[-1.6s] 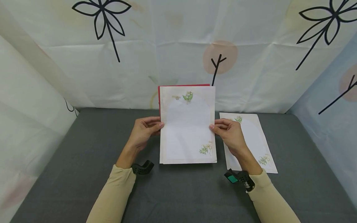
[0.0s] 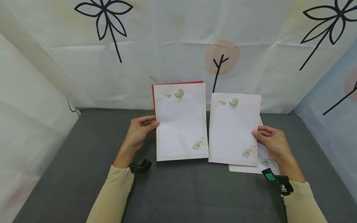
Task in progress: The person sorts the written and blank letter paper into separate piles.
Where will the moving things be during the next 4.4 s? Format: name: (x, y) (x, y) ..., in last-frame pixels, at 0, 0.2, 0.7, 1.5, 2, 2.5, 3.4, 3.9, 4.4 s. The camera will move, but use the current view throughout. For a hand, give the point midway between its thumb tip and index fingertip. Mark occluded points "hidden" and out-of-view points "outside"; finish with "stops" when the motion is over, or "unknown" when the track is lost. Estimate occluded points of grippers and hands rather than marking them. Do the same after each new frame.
stack of letter paper: (181, 121) (181, 121) (182, 122) (182, 122) (182, 122) (183, 123) (187, 125) stops
blank pink floral letter sheet: (234, 129) (236, 131) (243, 135) (247, 137) (248, 139) (249, 143) stops
blank pink floral letter sheet: (181, 122) (181, 122) (182, 122) (182, 122) (182, 122) (183, 123) (188, 126) stops
left hand: (157, 120) (156, 120) (157, 121) (158, 121) (157, 121) (158, 121) (162, 122) stops
right hand: (254, 131) (256, 132) (262, 136) (269, 137) (271, 137) (266, 131) (218, 125) (207, 127) (211, 126)

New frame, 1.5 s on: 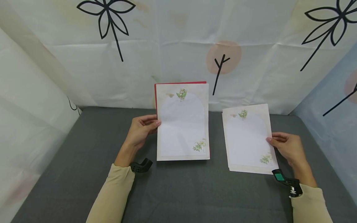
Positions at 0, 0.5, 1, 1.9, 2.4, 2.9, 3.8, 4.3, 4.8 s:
stack of letter paper: (183, 121) (183, 121) (184, 122) (188, 125) (190, 126) (190, 126) (190, 125) (187, 125) (186, 124)
blank pink floral letter sheet: (183, 122) (183, 122) (184, 123) (188, 126) (191, 127) (191, 126) (194, 127) (205, 126) (221, 130)
green-bordered written letter sheet: hidden hidden hidden hidden hidden hidden (165, 133) (171, 125) (184, 125)
right hand: (270, 138) (271, 138) (266, 132) (218, 125) (208, 126) (212, 126) (216, 126) (227, 125) (240, 127)

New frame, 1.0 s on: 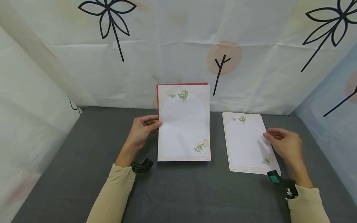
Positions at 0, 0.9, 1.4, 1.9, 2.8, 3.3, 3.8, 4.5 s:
stack of letter paper: (184, 123) (188, 125) (190, 126) (190, 126) (190, 126) (187, 125) stops
blank pink floral letter sheet: (184, 123) (189, 126) (191, 127) (191, 126) (194, 127) (206, 126) (221, 130) (240, 132)
green-bordered written letter sheet: hidden hidden hidden hidden (166, 133) (172, 125) (184, 125) (187, 125)
right hand: (267, 132) (219, 126) (208, 127) (213, 126) (217, 126) (228, 125) (240, 127) (261, 130)

